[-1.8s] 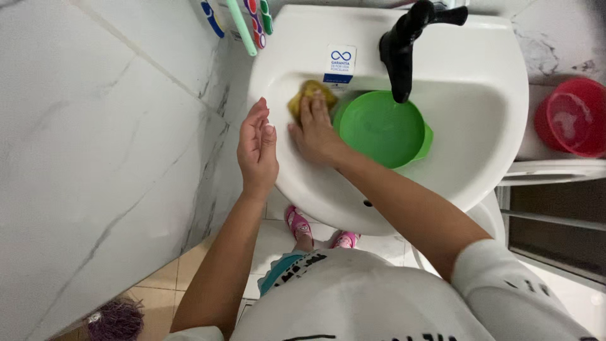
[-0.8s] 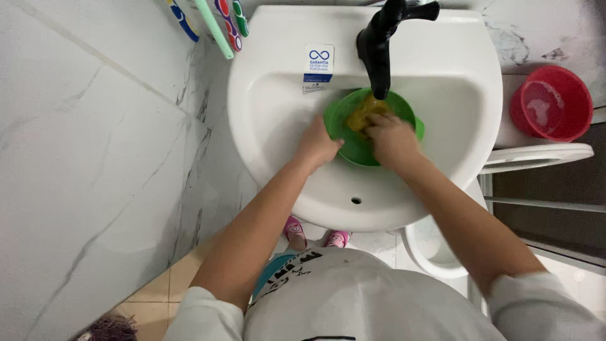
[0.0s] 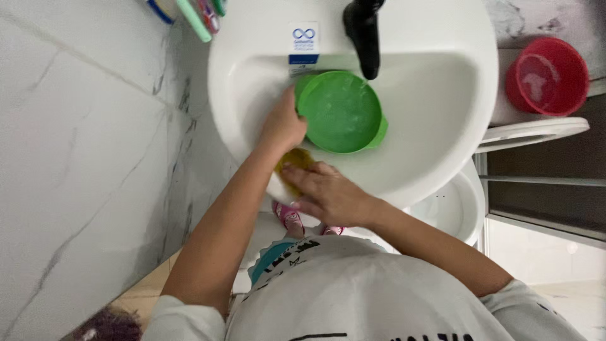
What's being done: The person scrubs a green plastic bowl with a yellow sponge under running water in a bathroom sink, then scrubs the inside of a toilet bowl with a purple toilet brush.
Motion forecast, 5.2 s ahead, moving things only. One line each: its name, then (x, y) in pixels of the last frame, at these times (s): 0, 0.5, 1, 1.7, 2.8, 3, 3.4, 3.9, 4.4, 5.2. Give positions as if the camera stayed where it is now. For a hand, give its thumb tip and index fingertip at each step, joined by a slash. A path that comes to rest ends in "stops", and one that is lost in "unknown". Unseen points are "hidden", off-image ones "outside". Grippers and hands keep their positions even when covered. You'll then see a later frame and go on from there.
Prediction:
yellow sponge cloth: (294, 169) (323, 179) (318, 130) (234, 74) hidden hidden (317, 90) (362, 91) (345, 113) (383, 109)
green plastic bowl: (340, 112) (339, 111) (330, 113) (327, 110) (333, 131) (331, 139) (330, 142) (329, 134) (349, 124) (349, 124)
black faucet handle: outside outside outside outside outside outside outside outside outside (383, 18)
left hand: (303, 112)/(301, 88) (300, 109)/(287, 80) (306, 143)/(302, 124) (214, 143)/(205, 123) (305, 137)/(304, 113) (298, 141)/(298, 118) (300, 148)/(291, 118) (296, 137)/(280, 100) (327, 69)/(322, 53) (386, 22)/outside
right hand: (307, 208)/(300, 177) (340, 192)/(336, 189) (326, 132)/(321, 117) (227, 119)/(232, 81) (333, 125)/(329, 124) (377, 98)/(374, 93) (327, 96)/(321, 89) (372, 96)/(365, 90) (364, 95)/(348, 88) (392, 78)/(379, 92)

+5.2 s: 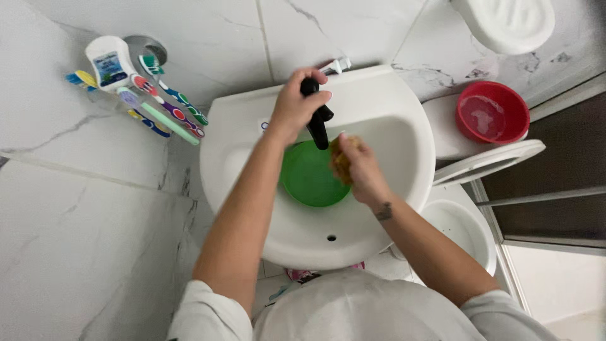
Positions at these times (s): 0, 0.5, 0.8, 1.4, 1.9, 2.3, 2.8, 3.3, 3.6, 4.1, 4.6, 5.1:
yellow sponge cloth: (342, 159) (317, 174) (307, 180) (300, 67) (336, 87) (326, 123) (315, 114) (337, 155) (313, 182) (338, 90) (302, 64) (336, 159)
left hand: (324, 98)/(319, 82) (304, 159)/(301, 158) (302, 161)/(303, 161) (349, 140)/(352, 142) (323, 136)/(326, 146) (308, 106)/(305, 95) (298, 113)/(304, 102) (298, 126)/(299, 113) (308, 153)/(309, 148) (354, 140)/(354, 141) (344, 126)/(336, 151) (328, 161)/(330, 160)
right hand: (340, 136)/(335, 147) (317, 174)/(326, 167) (307, 183)/(307, 172) (274, 47)/(280, 54) (335, 54)/(335, 65) (325, 125)/(327, 115) (308, 112)/(315, 95) (344, 157)/(337, 147) (312, 191)/(310, 181) (321, 82)/(319, 75) (284, 57)/(300, 83) (345, 164)/(338, 147)

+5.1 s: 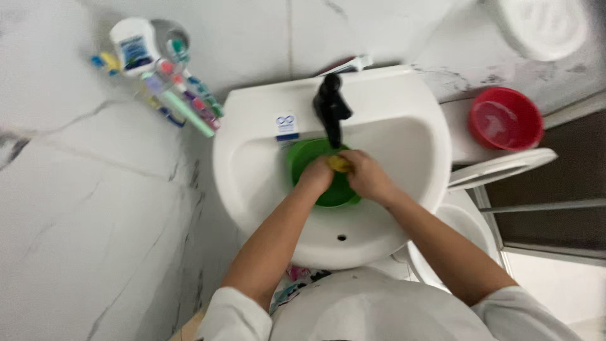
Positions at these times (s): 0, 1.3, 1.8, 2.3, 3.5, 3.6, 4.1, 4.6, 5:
yellow sponge cloth: (339, 164) (536, 52) (322, 175) (320, 176) outside (461, 11) (499, 11) (537, 14) (474, 70)
left hand: (329, 165)/(331, 163) (332, 175)/(326, 170) (296, 168)/(298, 157) (299, 182)/(298, 158) (292, 175)/(285, 154) (292, 175)/(284, 154) (296, 175)/(287, 154) (296, 177)/(287, 156) (291, 174)/(278, 150)
right hand: (348, 169)/(341, 151) (507, 25)/(532, 29) (319, 181)/(312, 158) (319, 177)/(324, 173) (444, 26)/(468, 5) (435, 30)/(445, 12) (454, 17)/outside (513, 8)/(517, 20) (514, 54)/(496, 47)

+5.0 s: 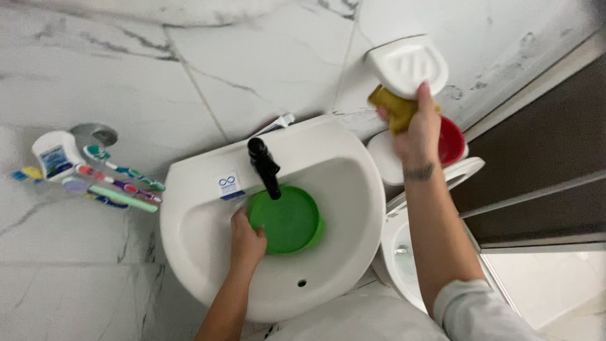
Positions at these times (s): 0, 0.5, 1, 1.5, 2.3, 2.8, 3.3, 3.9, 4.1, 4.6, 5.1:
yellow sponge cloth: (395, 108) (307, 162) (293, 228) (247, 154) (222, 108) (170, 152) (168, 123) (273, 40) (271, 79) (279, 231) (298, 175)
green plastic bowl: (285, 220) (286, 222) (269, 231) (272, 227) (268, 226) (269, 221) (271, 220) (271, 224) (272, 225) (270, 232) (257, 242)
left hand: (259, 226)/(243, 206) (265, 231)/(266, 219) (251, 242)/(252, 229) (260, 233)/(258, 221) (264, 237)/(258, 229) (265, 232)/(258, 220) (265, 232)/(260, 221) (263, 233)/(258, 220) (262, 233)/(256, 218) (261, 236)/(254, 222) (244, 252)/(237, 233)
right hand: (421, 91)/(408, 86) (300, 182)/(289, 161) (300, 226)/(292, 225) (243, 161)/(218, 151) (236, 132)/(229, 126) (182, 153)/(163, 153) (173, 144)/(160, 132) (283, 38)/(284, 34) (285, 79)/(279, 70) (284, 231)/(275, 223) (288, 178)/(302, 160)

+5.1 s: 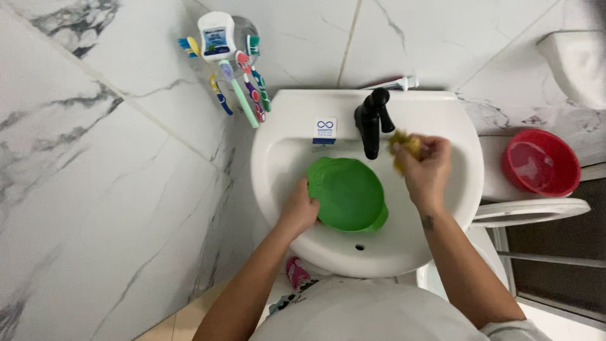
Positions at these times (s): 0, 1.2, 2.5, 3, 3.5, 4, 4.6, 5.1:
yellow sponge cloth: (404, 150) (339, 154) (344, 153) (332, 155) (381, 152) (395, 137) (345, 199) (370, 182)
green plastic bowl: (347, 194) (321, 200) (359, 196) (361, 191) (371, 189) (375, 188) (363, 182) (363, 181)
left hand: (313, 198)/(311, 179) (288, 206)/(281, 188) (330, 199)/(331, 189) (335, 192)/(330, 182) (353, 176)/(345, 157) (370, 158)/(363, 154) (334, 200)/(326, 186) (339, 186)/(333, 168)
right hand: (395, 148)/(414, 137) (344, 156)/(343, 152) (359, 164)/(353, 157) (342, 166)/(339, 157) (376, 168)/(373, 152) (405, 128)/(406, 126) (351, 196)/(342, 185) (365, 168)/(358, 166)

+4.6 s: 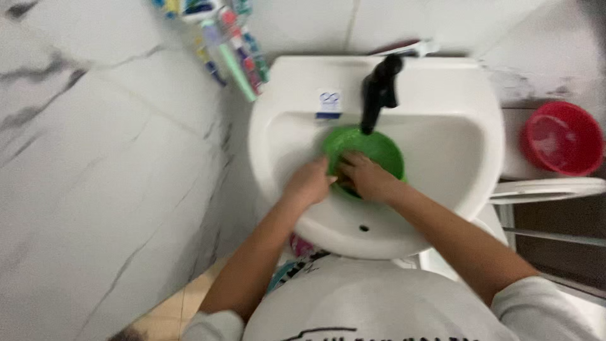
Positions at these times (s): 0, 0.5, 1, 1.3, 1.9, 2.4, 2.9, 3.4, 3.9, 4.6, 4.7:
yellow sponge cloth: (345, 179) (371, 163) (372, 71) (383, 139) (386, 159) (418, 159) (399, 95) (395, 155) (418, 138) (208, 182) (186, 178)
black faucet handle: (391, 82) (391, 82) (388, 80) (386, 79) (391, 65) (390, 77) stops
left hand: (333, 180)/(325, 165) (338, 165)/(332, 146) (370, 125)/(370, 128) (376, 67)/(362, 60) (390, 88)/(391, 54) (389, 126)/(363, 90) (384, 134)/(366, 99) (346, 173)/(322, 136) (325, 198)/(320, 175) (323, 199)/(318, 180) (325, 201)/(321, 181)
right hand: (351, 176)/(341, 164) (366, 148)/(359, 145) (362, 82)/(363, 44) (371, 141)/(373, 149) (371, 169)/(379, 141) (436, 148)/(425, 137) (393, 82)/(392, 69) (396, 137)/(387, 136) (391, 139)/(401, 142) (202, 167)/(218, 170) (165, 181)/(199, 153)

